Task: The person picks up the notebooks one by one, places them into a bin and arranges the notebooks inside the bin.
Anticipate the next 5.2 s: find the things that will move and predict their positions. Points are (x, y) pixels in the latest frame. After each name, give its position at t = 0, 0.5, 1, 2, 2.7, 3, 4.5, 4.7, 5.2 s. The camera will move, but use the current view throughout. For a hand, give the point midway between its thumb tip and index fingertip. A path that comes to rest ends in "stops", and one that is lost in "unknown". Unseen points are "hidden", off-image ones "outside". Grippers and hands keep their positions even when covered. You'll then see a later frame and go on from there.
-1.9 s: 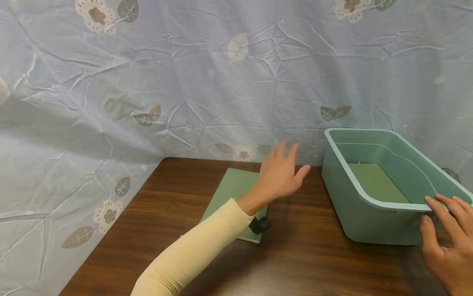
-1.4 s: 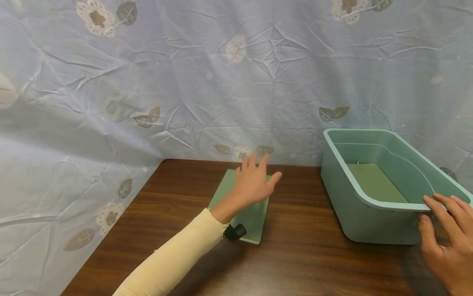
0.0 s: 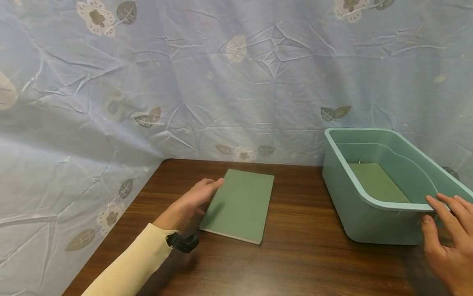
green notebook: (239, 204) (239, 204) (239, 204) (241, 203) (245, 194) (248, 179) (278, 129) (280, 130) (291, 133)
left hand: (212, 180) (210, 193) (210, 201) (213, 201) (216, 188) (217, 178) (241, 132) (245, 134) (259, 136)

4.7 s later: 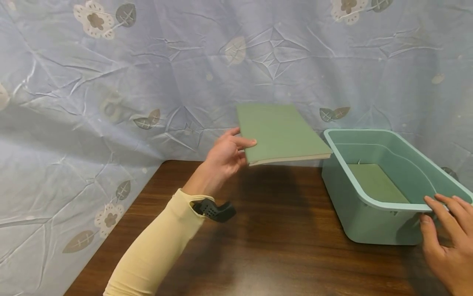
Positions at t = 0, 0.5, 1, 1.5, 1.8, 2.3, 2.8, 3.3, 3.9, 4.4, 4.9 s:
green notebook: (279, 132) (290, 134) (315, 138) (343, 141) (356, 142) (384, 144) (389, 146) (383, 149) (386, 163) (386, 169) (379, 183)
left hand: (244, 135) (258, 137) (279, 139) (309, 141) (322, 143) (345, 144) (347, 145) (346, 147) (351, 157) (352, 158) unknown

